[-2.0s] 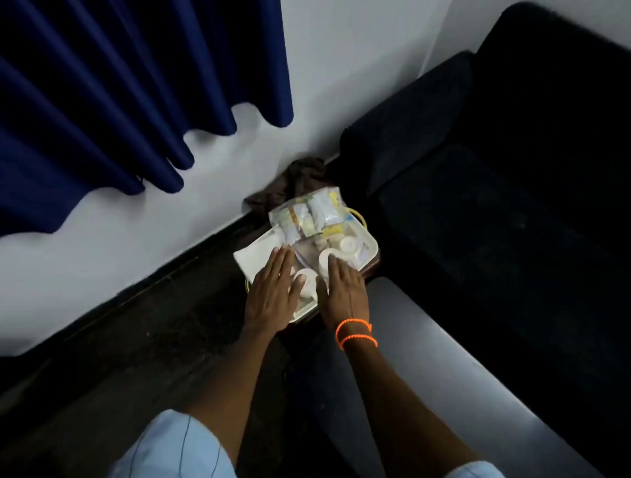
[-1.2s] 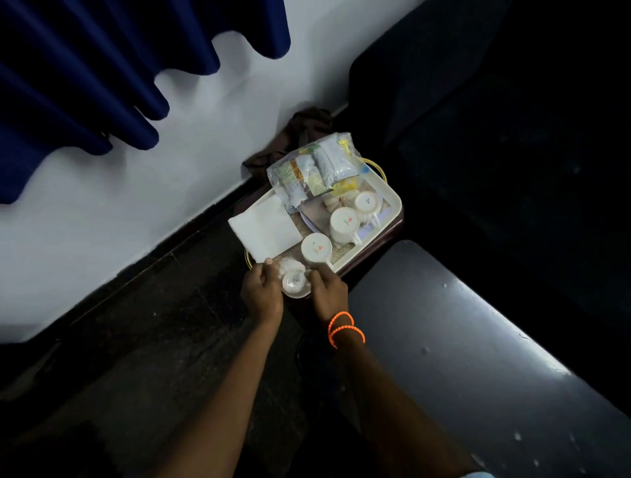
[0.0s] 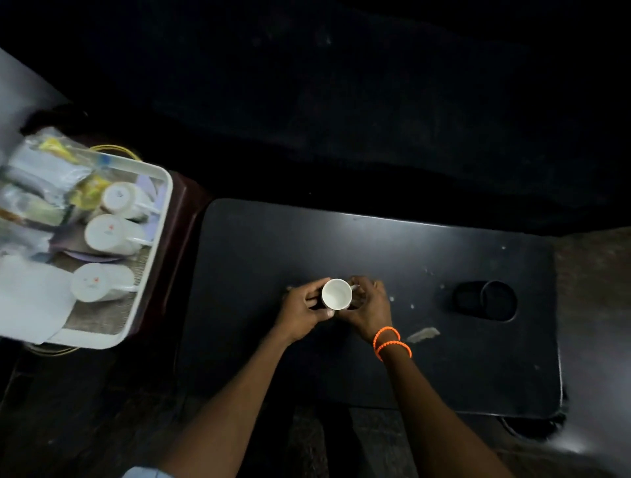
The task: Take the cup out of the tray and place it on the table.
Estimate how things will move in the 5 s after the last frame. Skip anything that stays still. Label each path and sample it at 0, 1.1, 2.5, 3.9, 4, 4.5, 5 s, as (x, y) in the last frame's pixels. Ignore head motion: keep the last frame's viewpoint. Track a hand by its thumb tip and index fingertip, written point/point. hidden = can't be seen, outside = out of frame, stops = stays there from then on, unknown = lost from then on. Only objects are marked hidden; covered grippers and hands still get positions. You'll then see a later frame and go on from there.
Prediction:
white patterned cup: (336, 294) (353, 303) stops
plain white cup: (99, 282) (108, 278) (301, 313) (323, 317) stops
plain white cup: (111, 235) (111, 235) (111, 235) (116, 233) (115, 233) (141, 259) (257, 320)
left hand: (330, 316)/(327, 282) (90, 277)/(91, 281) (311, 335)/(295, 304) (84, 240)/(107, 243) (77, 234)/(111, 241) (134, 266)/(119, 245) (277, 338)/(248, 313)
right hand: (337, 314)/(347, 288) (158, 297)/(175, 270) (306, 339)/(315, 321) (120, 254)/(132, 228) (109, 251)/(124, 224) (152, 249)/(154, 246) (269, 301)/(258, 303)

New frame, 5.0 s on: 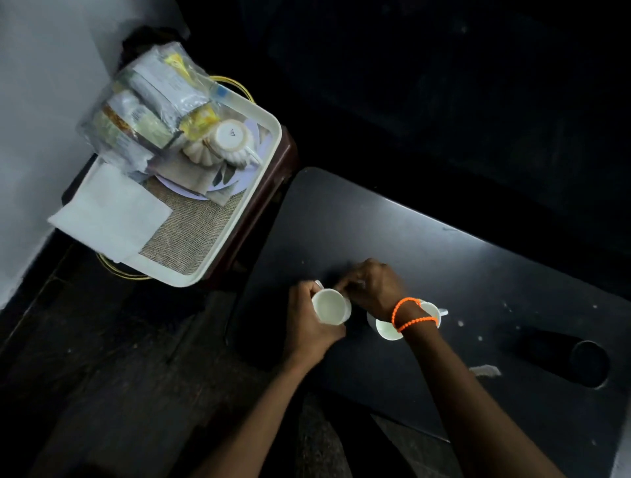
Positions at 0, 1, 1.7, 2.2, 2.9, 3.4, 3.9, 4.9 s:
plain white cup: (330, 306) (364, 336) (358, 331) (358, 331) (358, 331) (358, 331) (364, 332) (357, 352)
white patterned cup: (233, 140) (233, 140) (233, 140) (264, 157) (441, 325) (424, 364) (417, 352) (419, 350)
left hand: (347, 331)/(323, 296) (398, 357)/(351, 322) (195, 125)/(223, 146) (257, 141)/(251, 141) (428, 303)/(438, 302) (424, 349)/(426, 348) (372, 338)/(378, 316) (346, 328)/(357, 335)
right hand: (347, 290)/(336, 289) (382, 295)/(363, 289) (244, 158)/(251, 127) (284, 164)/(283, 159) (435, 345)/(452, 294) (406, 374)/(424, 353) (394, 359)/(424, 343) (384, 366)/(375, 349)

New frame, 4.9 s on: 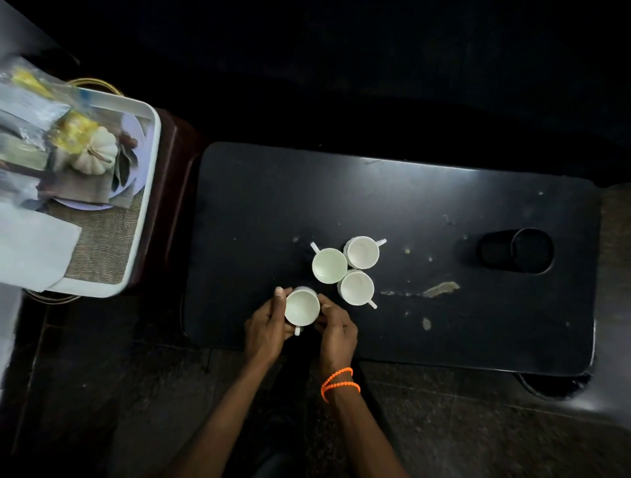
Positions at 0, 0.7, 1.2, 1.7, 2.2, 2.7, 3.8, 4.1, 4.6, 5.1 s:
white patterned cup: (362, 252) (362, 252) (362, 252) (362, 252) (362, 252) (362, 252) (362, 252) (366, 252) (380, 254) (378, 255)
white patterned cup: (356, 287) (356, 287) (358, 288) (385, 307) (395, 323) (390, 322) (377, 317) stops
left hand: (279, 287)/(295, 290) (279, 293)/(284, 292) (362, 288)/(351, 282) (386, 303)/(381, 286) (399, 324)/(391, 303) (392, 322)/(385, 301) (339, 292)/(312, 263) (363, 267)/(360, 229) (388, 261)/(363, 252) (373, 269)/(341, 229)
right hand: (325, 311)/(315, 298) (335, 319)/(331, 304) (384, 288)/(378, 278) (405, 309)/(395, 298) (413, 323)/(401, 312) (407, 321)/(396, 309) (371, 300)/(397, 289) (382, 264)/(376, 252) (405, 248)/(385, 241) (399, 253)/(392, 239)

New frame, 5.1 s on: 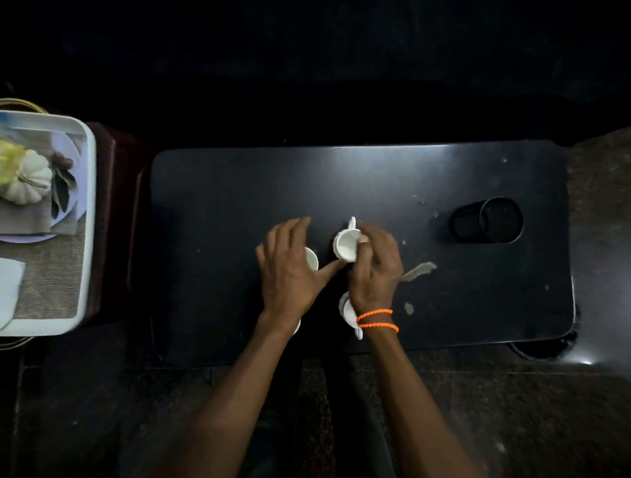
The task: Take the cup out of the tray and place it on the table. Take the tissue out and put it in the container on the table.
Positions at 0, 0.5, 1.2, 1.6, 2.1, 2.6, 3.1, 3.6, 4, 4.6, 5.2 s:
plain white cup: (310, 259) (286, 253) (274, 244) (274, 244) (282, 244) (279, 242) stops
white paper tissues: (10, 289) (10, 289) (10, 289) (10, 289) (10, 289) (10, 289) (10, 289) outside (26, 270) (97, 246) (181, 190)
left hand: (342, 260)/(305, 223) (278, 271)/(281, 243) (280, 299)/(259, 277) (283, 286)/(253, 265) (301, 259)/(274, 226) (157, 210)/(127, 204) outside outside outside (46, 254)/(56, 248) (143, 191)/(145, 178)
right hand: (367, 240)/(359, 226) (311, 232)/(301, 257) (346, 275)/(365, 263) (333, 298)/(362, 283) (333, 258)/(365, 233) (207, 201)/(226, 164) (1, 269)/(20, 245) outside (15, 268)/(7, 253) (50, 233)/(68, 236) (180, 184)/(175, 176)

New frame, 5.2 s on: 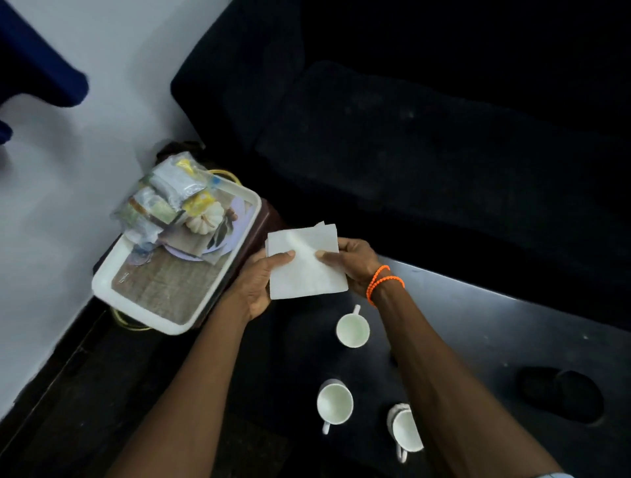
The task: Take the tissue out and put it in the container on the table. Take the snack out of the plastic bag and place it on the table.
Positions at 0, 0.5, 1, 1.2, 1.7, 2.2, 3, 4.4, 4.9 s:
white paper tissues: (306, 261) (421, 286) (526, 349) (584, 403) (577, 408) (578, 404) (537, 452) stops
black mesh container: (560, 393) (560, 393) (560, 393) (560, 393) (560, 393) (560, 393) (549, 392) hidden (499, 432)
left hand: (295, 257)/(294, 247) (426, 284)/(420, 273) (533, 334)/(525, 326) (593, 388)/(573, 363) (589, 398)/(575, 375) (578, 389)/(592, 392) (565, 362)/(567, 380) (479, 340)/(484, 360) (296, 254)/(318, 278)
right hand: (318, 260)/(315, 253) (452, 272)/(438, 267) (564, 352)/(566, 345) outside (630, 418)/outside outside outside/(613, 407) (570, 386)/(567, 384) (304, 269)/(312, 269)

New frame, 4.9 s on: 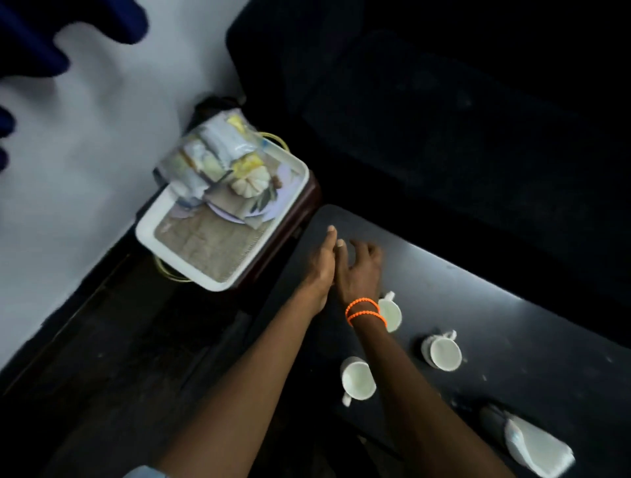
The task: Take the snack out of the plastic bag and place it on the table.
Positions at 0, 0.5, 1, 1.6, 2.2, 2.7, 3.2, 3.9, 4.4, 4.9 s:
clear plastic zip bag: (209, 156) (217, 157) (226, 179) (276, 201) (325, 257) (332, 274) (340, 274) (343, 271) (320, 267) (324, 263)
yellow snack packet: (234, 141) (234, 141) (233, 147) (282, 176) (334, 234) (334, 239) (343, 250) (324, 243) (310, 247) (395, 234)
left hand: (335, 230)/(352, 256) (196, 157)/(207, 172) (170, 110)/(175, 138) (247, 166)/(249, 181) (307, 219)/(301, 228) (341, 252)/(343, 256) (323, 240)/(325, 240) (301, 231)/(300, 229) (280, 219)/(279, 218) (286, 217)/(285, 217)
right hand: (341, 245)/(345, 246) (221, 159)/(221, 179) (222, 154)/(220, 170) (282, 162)/(263, 178) (340, 226)/(321, 244) (343, 241)/(345, 246) (373, 268)/(366, 261) (315, 251)/(327, 252) (321, 239)/(324, 246) (407, 234)/(404, 226)

